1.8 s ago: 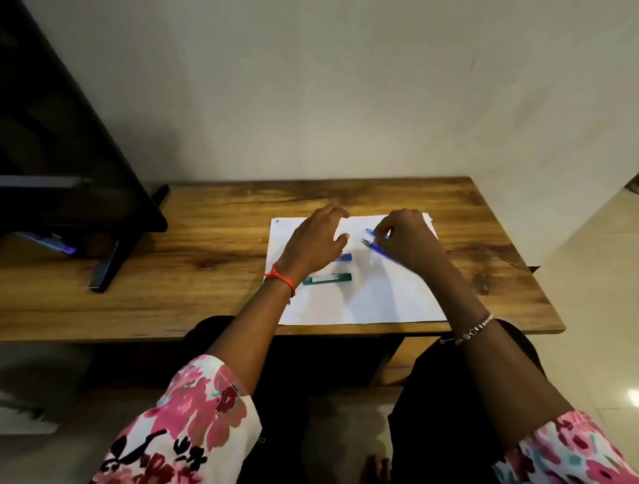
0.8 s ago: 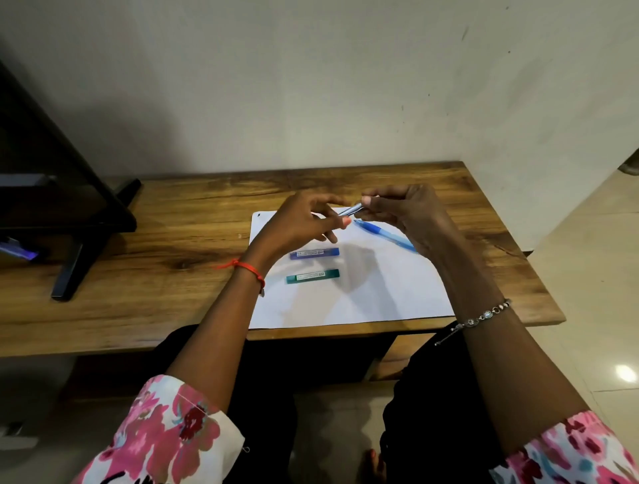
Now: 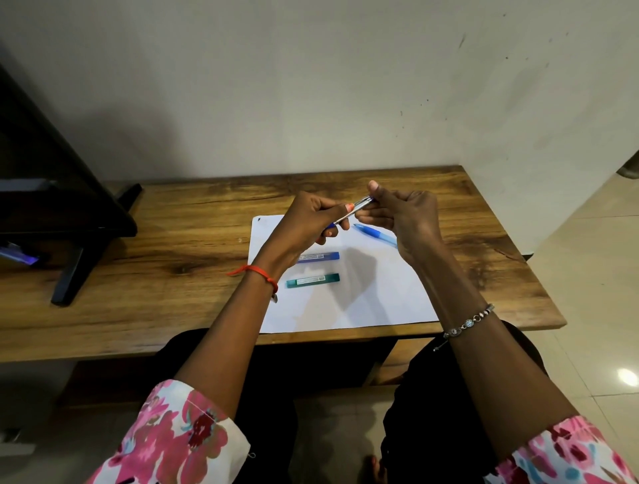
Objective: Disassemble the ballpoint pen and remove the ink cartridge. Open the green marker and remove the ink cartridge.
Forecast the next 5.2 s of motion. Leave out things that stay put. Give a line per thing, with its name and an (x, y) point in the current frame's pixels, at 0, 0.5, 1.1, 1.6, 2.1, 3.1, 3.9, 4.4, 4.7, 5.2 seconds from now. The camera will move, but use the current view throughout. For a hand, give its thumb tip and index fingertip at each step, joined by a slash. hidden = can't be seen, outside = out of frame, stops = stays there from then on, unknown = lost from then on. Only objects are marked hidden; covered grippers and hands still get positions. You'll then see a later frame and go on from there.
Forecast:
blue and silver mechanical pencil: (338, 221) (325, 221) (333, 226) (320, 228) (320, 228) (316, 245) (324, 256) stops
green lead refill case: (313, 280) (313, 280) (313, 280) (313, 280) (313, 280) (313, 280) (313, 280) (315, 280) (327, 252) (326, 246)
small silver pencil end cap: (369, 199) (361, 198) (369, 205) hidden hidden (380, 260) stops
small green case cap: (335, 277) (335, 277) (335, 277) (335, 277) (335, 277) (335, 277) (335, 277) (339, 276) (348, 240) (368, 219)
left hand: (349, 203)/(354, 219) (339, 203)/(344, 218) (340, 208)/(341, 227) (329, 210)/(335, 217) (330, 211)/(334, 216) (334, 240)/(333, 229) (308, 255)/(306, 248) (326, 283)/(319, 275) (341, 254)/(332, 246) (336, 243)/(338, 240)
right hand: (370, 185)/(367, 195) (375, 192)/(367, 200) (385, 191)/(381, 195) (377, 250)/(376, 250) (374, 257)/(372, 250) (387, 250)/(382, 245) (383, 230)/(377, 223) (376, 230)/(371, 224) (348, 238)/(347, 239) (366, 218)/(366, 221)

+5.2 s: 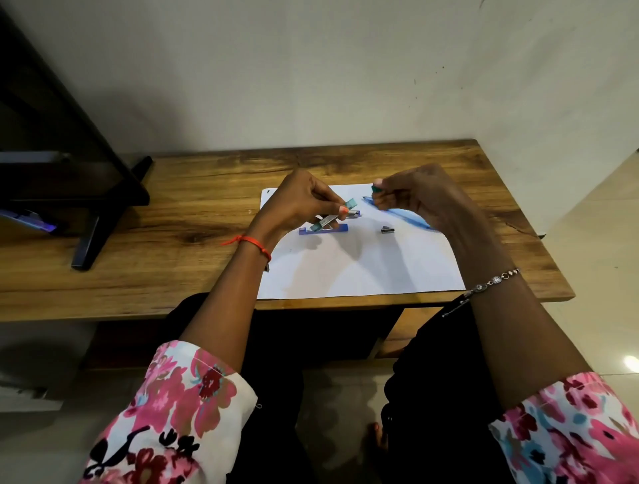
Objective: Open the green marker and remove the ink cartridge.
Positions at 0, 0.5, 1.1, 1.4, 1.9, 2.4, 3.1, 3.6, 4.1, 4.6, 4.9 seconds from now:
green lead refill case: (333, 215) (333, 206) (338, 208) (338, 205) (338, 204) (333, 199) (333, 196) (331, 193) (333, 197) (335, 201) (335, 203)
small green case cap: (376, 189) hidden hidden hidden hidden hidden hidden (368, 168) (358, 182) (359, 190) (359, 194)
left hand: (344, 213)/(346, 209) (344, 204)/(347, 199) (345, 206)/(349, 202) (344, 203)/(348, 199) (344, 201)/(347, 195) (343, 195)/(346, 190) (343, 191)/(346, 184) (342, 188)/(343, 178) (345, 193)/(344, 185) (344, 199)/(346, 189) (346, 201)/(347, 190)
right hand: (375, 188)/(375, 191) (361, 209)/(356, 207) (362, 207)/(360, 209) (363, 196)/(367, 201) (366, 183)/(367, 188) (390, 148)/(393, 166) (390, 169)/(381, 171) (372, 173)/(362, 163) (363, 184)/(357, 168) (363, 191)/(357, 179) (366, 198)/(359, 186)

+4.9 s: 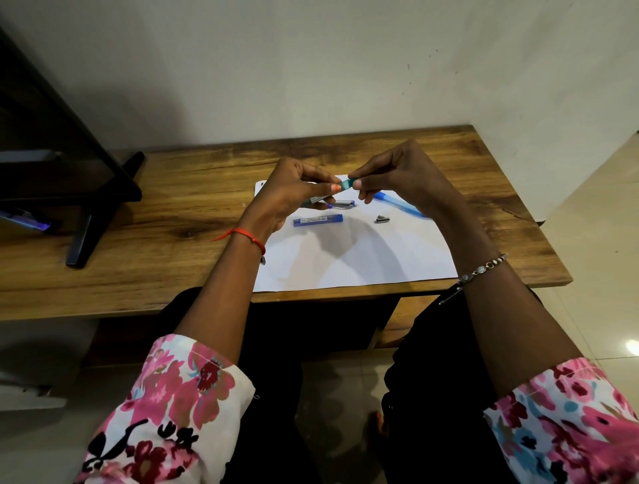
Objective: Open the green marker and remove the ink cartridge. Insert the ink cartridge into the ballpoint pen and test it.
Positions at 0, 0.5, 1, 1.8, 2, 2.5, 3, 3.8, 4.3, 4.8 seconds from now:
blue and silver mechanical pencil: (327, 205) (327, 205) (327, 205) (334, 178) (333, 165) stops
green lead refill case: (327, 193) (328, 207) (337, 237) stops
small green case cap: (351, 183) (350, 202) (360, 235) stops
thin pencil lead: hidden hidden (351, 181) (393, 131) (406, 115) (392, 118) (381, 127) hidden hidden hidden
left hand: (338, 191)/(339, 179) (337, 183)/(336, 181) (336, 191)/(342, 179) (330, 181)/(332, 178) (331, 167)/(334, 160) (333, 169)/(341, 160) stops
right hand: (359, 187)/(351, 175) (357, 205)/(349, 196) (359, 181)/(359, 187) (385, 139)/(384, 139) (394, 124)/(393, 120) (383, 124)/(384, 118) (370, 134)/(371, 129) (375, 212)/(384, 201) (376, 210)/(384, 197) (375, 151)/(370, 149)

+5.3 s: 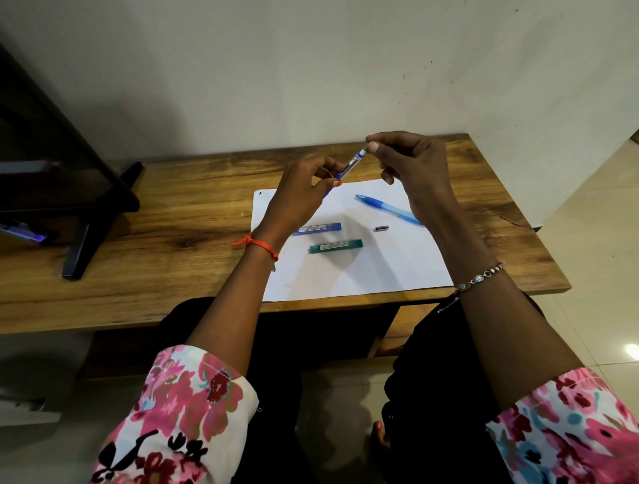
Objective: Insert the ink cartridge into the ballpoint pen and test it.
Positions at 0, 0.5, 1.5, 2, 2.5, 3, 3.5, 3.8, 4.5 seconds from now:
blue and silver mechanical pencil: (337, 177) (340, 178) (333, 176) (335, 177) (337, 177) (338, 180) (339, 181) (388, 173) (428, 169)
small silver pencil end cap: (380, 229) (380, 229) (381, 233) (376, 146) (375, 151) (376, 155) (365, 152) (416, 125) (478, 125)
left hand: (335, 180)/(340, 169) (337, 178)/(342, 170) (327, 179)/(336, 170) (330, 179)/(339, 170) (331, 179)/(338, 170) (334, 182)/(340, 173) (341, 176)/(347, 169) (350, 176)/(357, 183) (365, 217)/(372, 222)
right hand: (370, 147)/(368, 136) (369, 148)/(366, 139) (379, 229)/(380, 226) (384, 148)/(380, 135) (380, 152)/(374, 146) (375, 155)/(372, 145) (370, 145)/(364, 136) (420, 111)/(400, 130) (467, 114)/(450, 132)

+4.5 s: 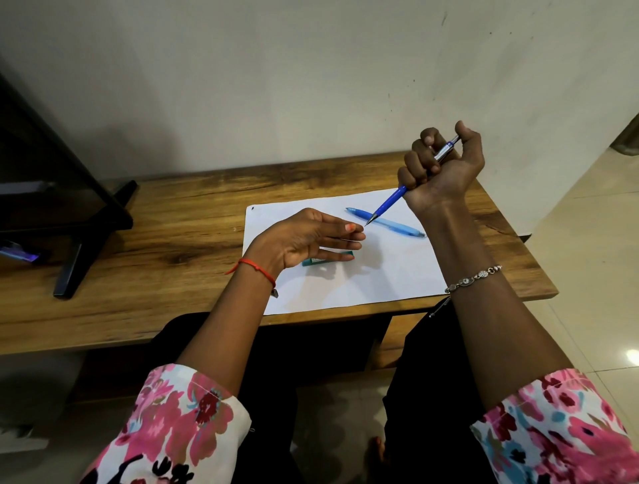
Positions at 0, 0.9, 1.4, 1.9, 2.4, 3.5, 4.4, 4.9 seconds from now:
left hand: (354, 229)/(361, 233) (352, 235)/(362, 234) (351, 238)/(361, 236) (351, 238)/(361, 235) (352, 242)/(364, 239) (358, 244)/(371, 241) stops

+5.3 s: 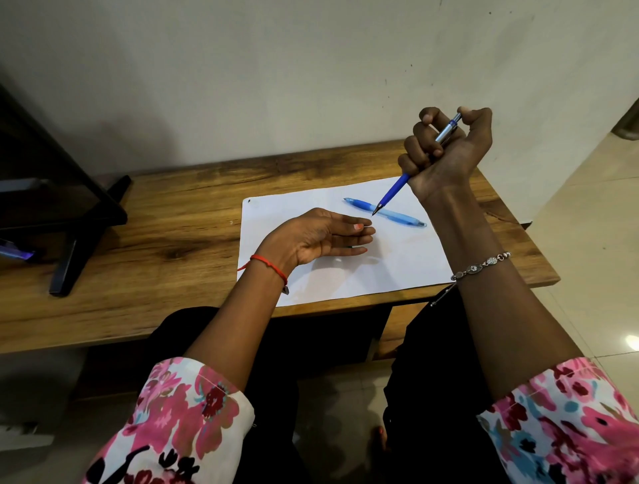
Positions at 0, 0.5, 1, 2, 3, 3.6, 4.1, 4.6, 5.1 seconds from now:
blue and silver mechanical pencil: (416, 165) (418, 164) (418, 163) (417, 163) (403, 142) (373, 150) (410, 157) (416, 155) (416, 158)
small silver pencil end cap: (457, 117) (458, 116) (458, 113) (460, 115) hidden (408, 102) (453, 111) (461, 107) (464, 115)
left hand: (359, 231)/(368, 230) (360, 231)/(370, 231) (361, 230)/(370, 229) (362, 227)/(371, 227) (332, 186)/(339, 186) (316, 196)/(328, 196) (351, 224)/(365, 219) (358, 220)/(369, 219) (354, 219)/(366, 217)
right hand: (453, 112)/(424, 125) (453, 110)/(426, 125) (453, 108)/(423, 123) (454, 111)/(426, 124) (412, 141)/(404, 147) (378, 123)/(375, 142) (455, 103)/(425, 157) (460, 101)/(431, 151) (464, 108)/(433, 153)

